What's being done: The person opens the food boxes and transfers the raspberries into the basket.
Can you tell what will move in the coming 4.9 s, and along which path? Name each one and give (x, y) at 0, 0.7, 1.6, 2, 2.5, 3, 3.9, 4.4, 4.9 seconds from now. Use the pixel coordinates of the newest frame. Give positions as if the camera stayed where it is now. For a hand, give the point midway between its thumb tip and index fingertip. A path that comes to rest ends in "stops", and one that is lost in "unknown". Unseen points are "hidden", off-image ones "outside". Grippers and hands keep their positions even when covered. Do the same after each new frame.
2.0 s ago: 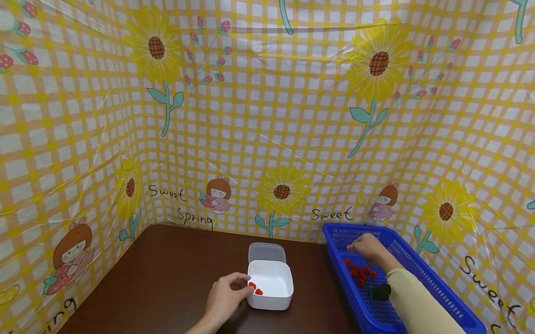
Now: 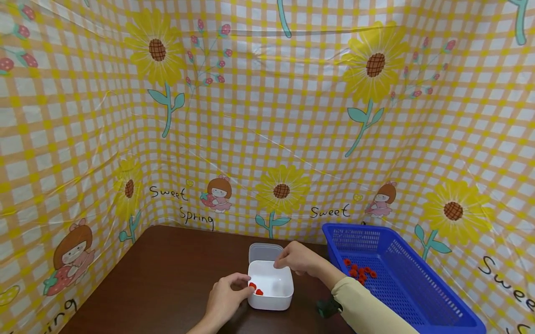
red raspberry: (259, 292) (259, 292) (258, 284) (258, 281) (258, 282) (256, 281) hidden hidden hidden
right hand: (289, 264) (279, 290) (275, 288) (275, 286) (276, 290) (274, 290) (269, 290) stops

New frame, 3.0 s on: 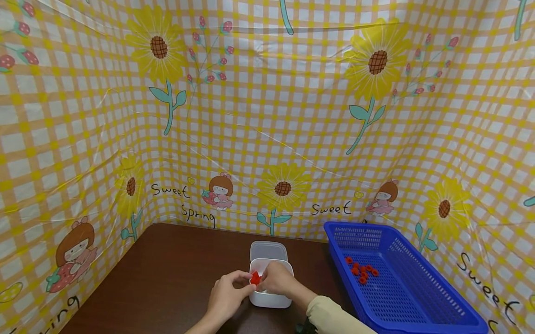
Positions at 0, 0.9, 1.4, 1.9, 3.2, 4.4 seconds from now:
red raspberry: (257, 279) hidden hidden hidden (282, 256) (357, 245)
right hand: (275, 288) (270, 288) (272, 286) (270, 285) (299, 255) (373, 244)

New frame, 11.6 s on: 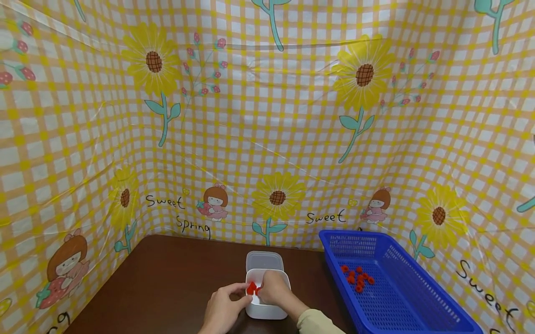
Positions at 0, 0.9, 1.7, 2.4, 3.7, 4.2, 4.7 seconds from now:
red raspberry: (257, 290) (256, 280) (285, 254) (323, 243) (359, 269) hidden hidden
right hand: (277, 291) (276, 284) (299, 253) (335, 242) (373, 260) (359, 253) (332, 245)

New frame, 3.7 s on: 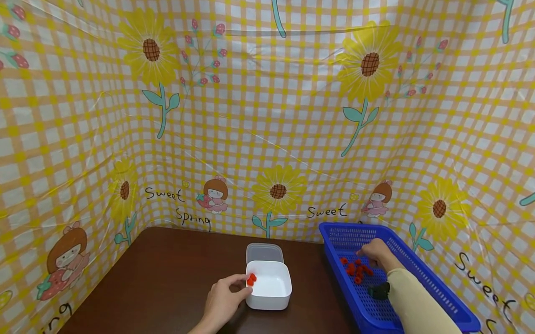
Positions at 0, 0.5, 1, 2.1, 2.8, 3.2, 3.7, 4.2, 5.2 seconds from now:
right hand: (373, 253) (360, 247) (333, 238) (284, 261) (270, 275) (270, 279) (269, 283) stops

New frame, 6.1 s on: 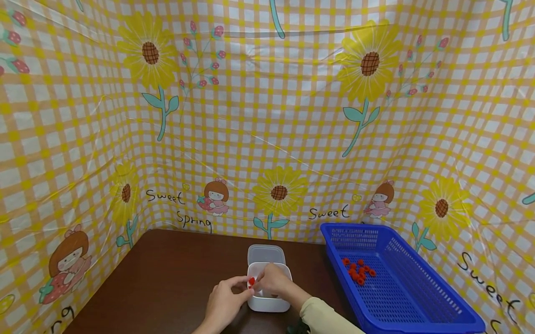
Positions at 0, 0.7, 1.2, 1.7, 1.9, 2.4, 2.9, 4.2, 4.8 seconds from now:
red raspberry: hidden hidden (254, 281) (268, 263) (276, 256) (297, 244) (319, 236) (361, 262) hidden
right hand: (268, 287) (268, 288) (270, 280) (284, 260) (291, 254) (312, 241) (333, 234) (376, 247) (349, 242)

